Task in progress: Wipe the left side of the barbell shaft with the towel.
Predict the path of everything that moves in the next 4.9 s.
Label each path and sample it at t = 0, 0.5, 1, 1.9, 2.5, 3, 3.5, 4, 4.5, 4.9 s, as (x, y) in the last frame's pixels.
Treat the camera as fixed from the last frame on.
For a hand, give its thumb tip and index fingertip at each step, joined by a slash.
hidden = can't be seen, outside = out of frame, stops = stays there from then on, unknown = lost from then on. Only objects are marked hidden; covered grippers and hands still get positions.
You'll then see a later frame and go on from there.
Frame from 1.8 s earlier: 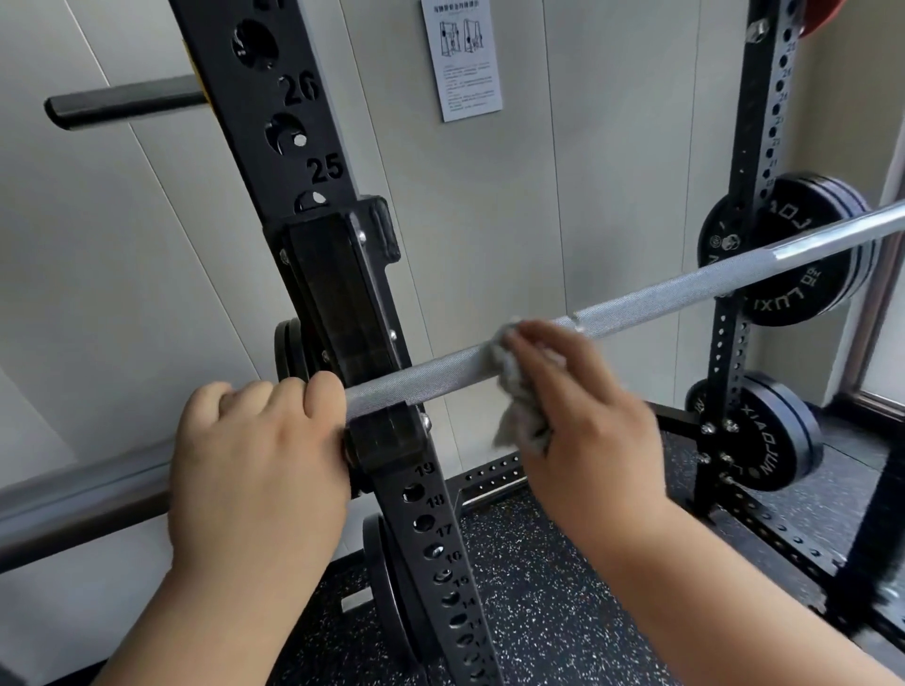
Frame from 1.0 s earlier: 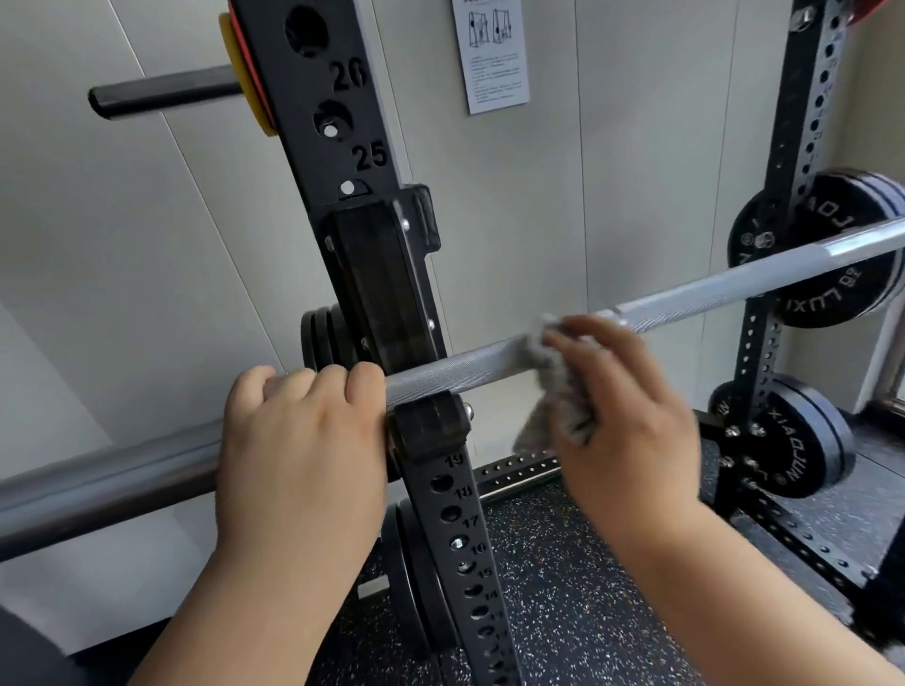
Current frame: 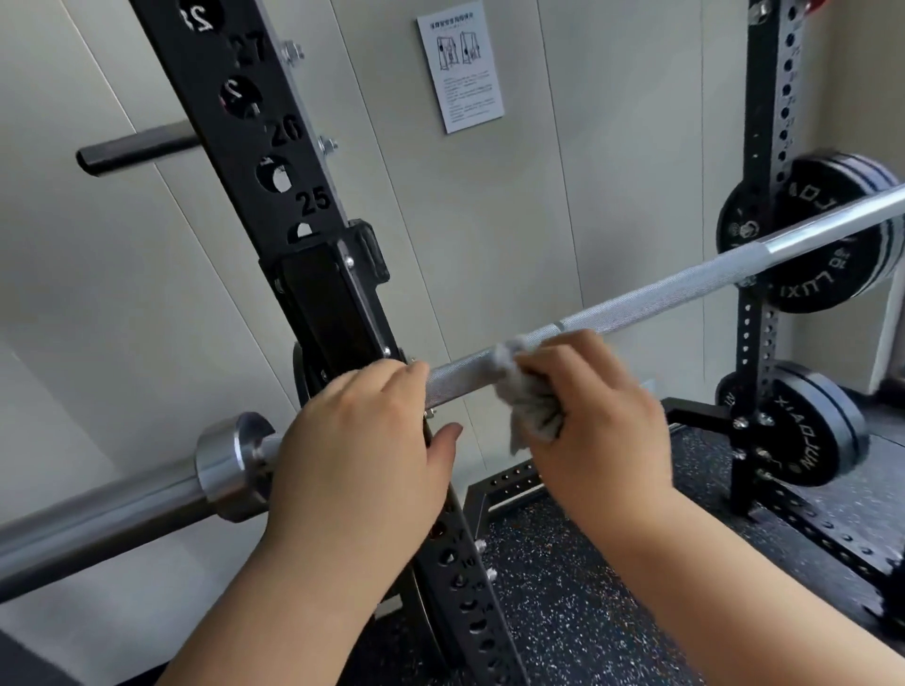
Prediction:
gray towel: (527, 396) (527, 388) (565, 364) (543, 409) (566, 379) (560, 389) (623, 338) (606, 348) (588, 381) (618, 351)
silver barbell: (831, 226) (827, 230) (818, 233) (861, 217) (884, 212) (890, 199) outside outside (873, 208) (875, 209)
left hand: (454, 431)/(424, 394) (464, 364)/(458, 384) (479, 372)/(462, 378) (499, 351)/(470, 376) (500, 368)/(466, 378) (513, 362)/(491, 378) (518, 372)/(500, 374) (521, 373)/(485, 374) (494, 352)/(490, 369) (602, 340)/(501, 372)
right hand: (522, 373)/(527, 365) (527, 367)/(511, 337) (559, 334)/(547, 309) (542, 396)/(523, 335) (561, 361)/(551, 317) (541, 377)/(537, 326) (617, 312)/(599, 286) (593, 328)/(580, 294) (587, 364)/(553, 317) (605, 331)/(580, 294)

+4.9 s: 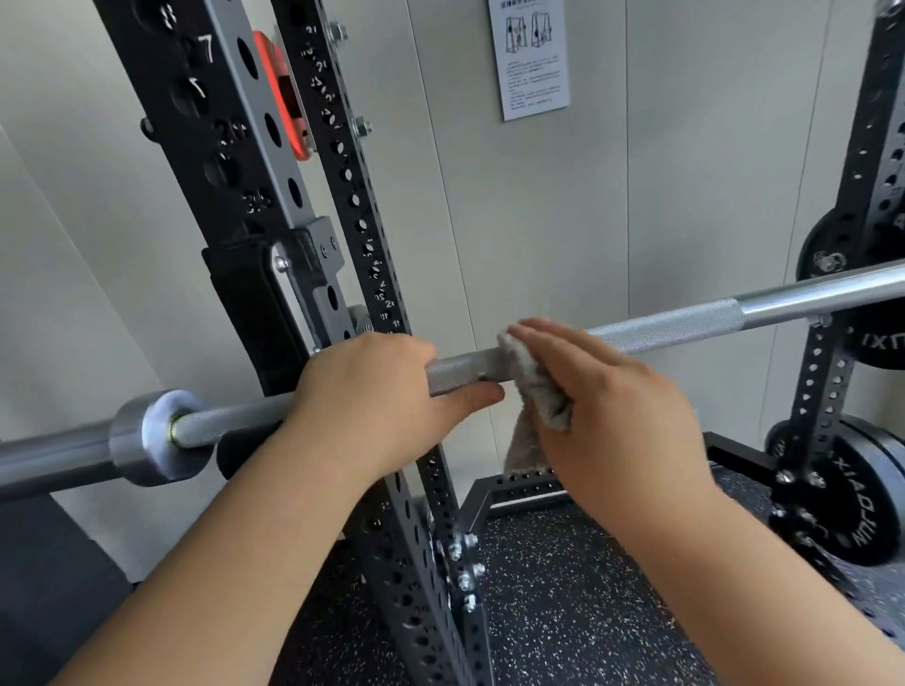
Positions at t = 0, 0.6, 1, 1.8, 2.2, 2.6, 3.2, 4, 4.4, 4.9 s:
gray towel: (534, 396) (530, 418) (527, 422) (585, 370) (605, 390) (574, 421) (627, 383) (544, 423) (555, 430) (640, 370)
silver barbell: (834, 291) (840, 291) (839, 292) (827, 294) (852, 290) outside (903, 274) outside outside outside
left hand: (514, 383)/(421, 394) (517, 369)/(424, 388) (525, 357)/(422, 393) (518, 376)/(426, 400) (520, 367)/(419, 393) (509, 362)/(419, 392) (518, 345)/(434, 389) (509, 359)/(484, 362) (520, 330)/(482, 376) (506, 311)/(482, 359)
right hand: (526, 372)/(508, 328) (523, 388)/(503, 343) (521, 413)/(506, 343) (575, 344)/(569, 311) (597, 371)/(591, 321) (581, 400)/(558, 344) (625, 360)/(619, 312) (567, 419)/(539, 344) (559, 421)/(546, 340) (638, 364)/(638, 301)

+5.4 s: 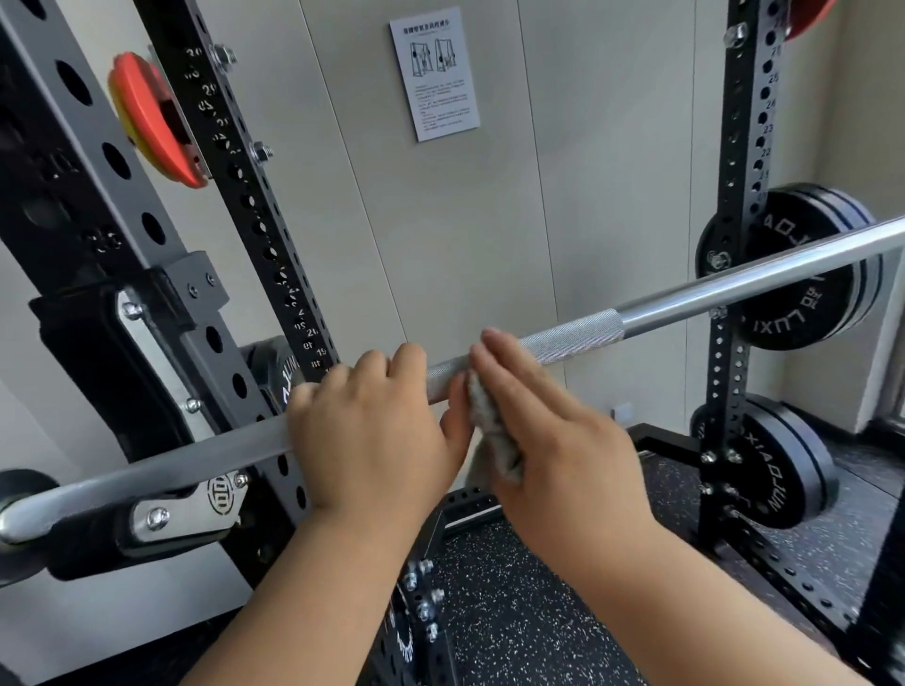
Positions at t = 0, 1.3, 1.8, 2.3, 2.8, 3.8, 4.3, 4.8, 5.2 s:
gray towel: (491, 429) (627, 356) (551, 394) (582, 389) (592, 383) (615, 376) (583, 390) (615, 391) (593, 352)
silver barbell: (785, 267) outside (853, 242) (860, 242) (852, 245) outside (897, 241) (900, 239) (883, 241)
left hand: (454, 376)/(407, 401) (504, 342)/(468, 388) (505, 310)/(460, 367) (492, 350)/(465, 367) (500, 352)/(454, 369) (514, 378)/(461, 373) stops
right hand: (500, 418)/(478, 346) (609, 357)/(636, 292) (561, 381)/(548, 321) (578, 386)/(578, 310) (608, 368)/(592, 310) (610, 339)/(602, 292) (554, 378)/(563, 311) (590, 353)/(598, 291) (612, 347)/(603, 297)

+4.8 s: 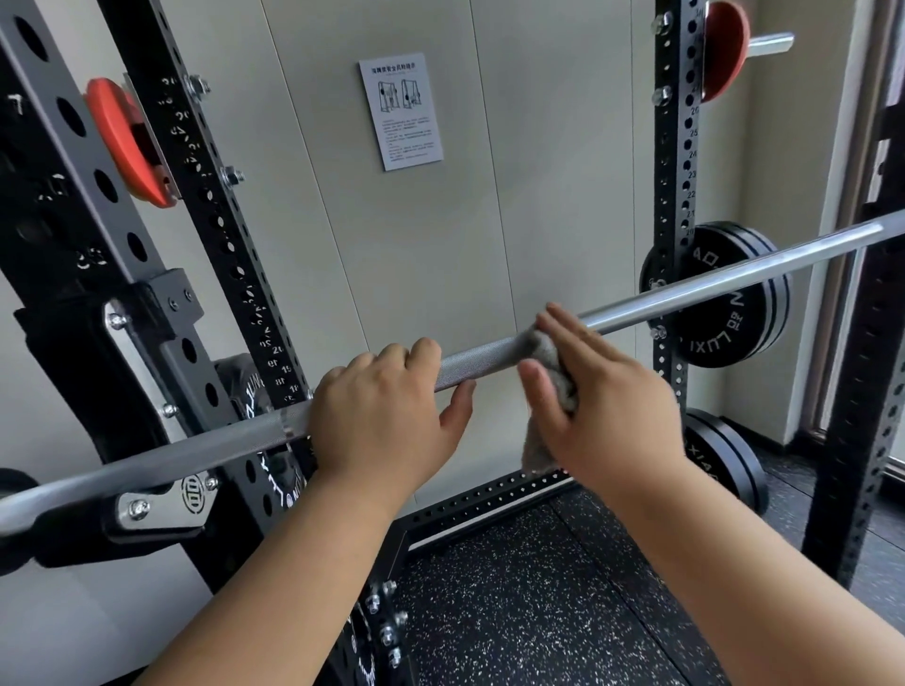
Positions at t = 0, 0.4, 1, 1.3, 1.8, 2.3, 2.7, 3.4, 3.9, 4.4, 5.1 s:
gray towel: (549, 392) (532, 360) (536, 435) (515, 446) (560, 346) (500, 379) (516, 375) (562, 346) (593, 315) (697, 285) (822, 266)
silver barbell: (747, 272) (734, 273) (694, 285) (693, 286) (725, 275) (734, 273) (740, 271) (760, 259) (769, 249) (774, 246) (768, 262)
left hand: (464, 379)/(419, 382) (465, 377)/(419, 384) (463, 375)/(419, 384) (464, 374)/(421, 384) (469, 376)/(416, 389) (478, 352)/(417, 384) (477, 374)/(430, 382) (504, 331)/(428, 383) (546, 343)/(505, 373) (653, 297)/(619, 327) (781, 268)/(732, 286)
right hand: (526, 359)/(535, 309) (546, 355)/(540, 314) (523, 356)/(515, 328) (508, 371)/(496, 339) (568, 340)/(563, 312) (511, 381)/(503, 339) (527, 380)/(523, 336) (568, 348)/(564, 312) (598, 311)/(591, 299) (715, 274)/(698, 271) (822, 238)/(803, 237)

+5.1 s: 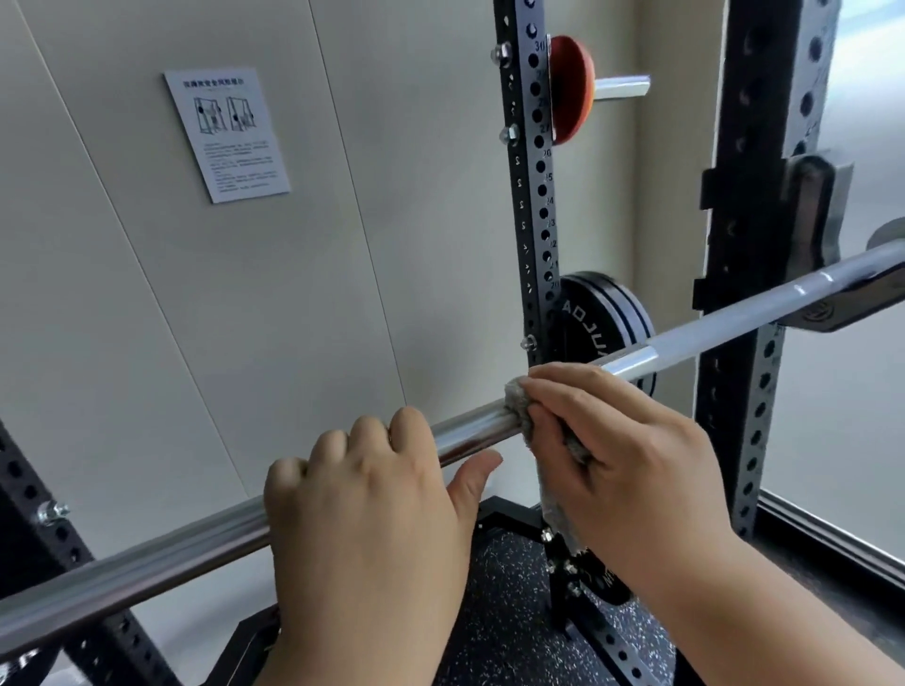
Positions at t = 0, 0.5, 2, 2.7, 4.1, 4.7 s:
gray towel: (544, 438) (725, 330) (692, 421) (675, 437) (696, 386) (677, 437)
silver barbell: (460, 436) (541, 402) (526, 415) (506, 421) (486, 426) (504, 421)
left hand: (477, 447)/(398, 481) (692, 352)/(632, 380) (649, 370)/(598, 394) (639, 374)/(594, 391) stops
right hand: (541, 396)/(529, 383) (739, 312)/(715, 305) (665, 343)/(645, 334) (663, 362)/(643, 339) (702, 328)/(671, 313) (665, 361)/(641, 332)

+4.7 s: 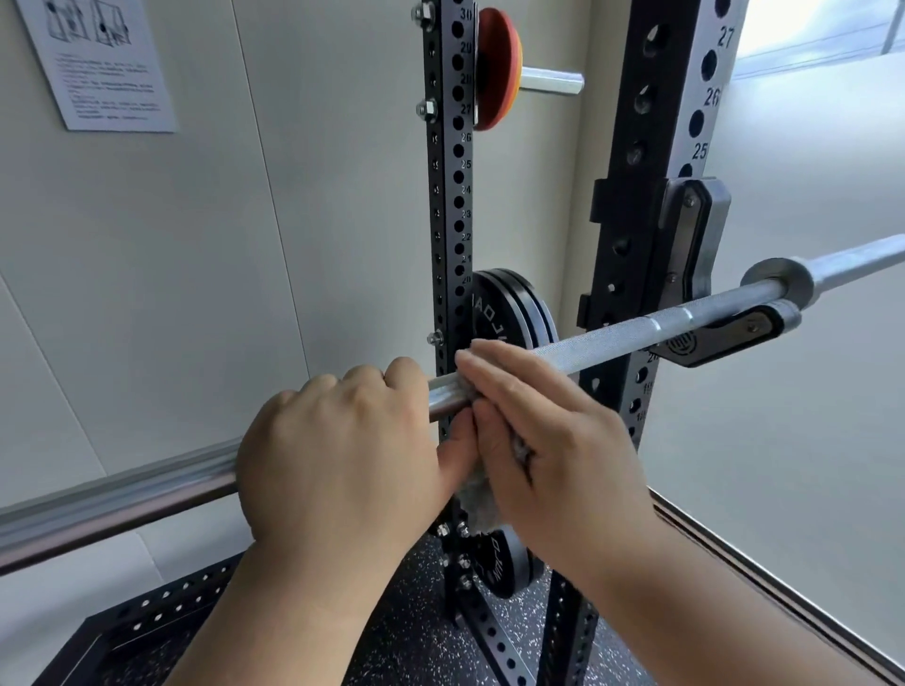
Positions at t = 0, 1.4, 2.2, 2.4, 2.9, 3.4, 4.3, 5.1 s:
gray towel: (481, 488) (489, 490) (524, 408) (486, 491) (523, 412) (484, 464) (521, 423) (551, 399)
silver barbell: (254, 461) (252, 459) (229, 468) (257, 457) (222, 470) (237, 459) (216, 472) (230, 466)
left hand: (452, 403)/(388, 425) (485, 374)/(390, 416) (455, 387)/(383, 422) (465, 377)/(395, 430) (439, 414)/(384, 420) (471, 391)/(389, 425) (430, 446)/(368, 413) (472, 360)/(385, 427)
right hand: (484, 395)/(466, 356) (490, 410)/(477, 363) (534, 376)/(523, 341) (495, 409)/(487, 368) (540, 375)/(529, 338) (495, 412)/(485, 370) (530, 375)/(519, 339) (567, 360)/(555, 326)

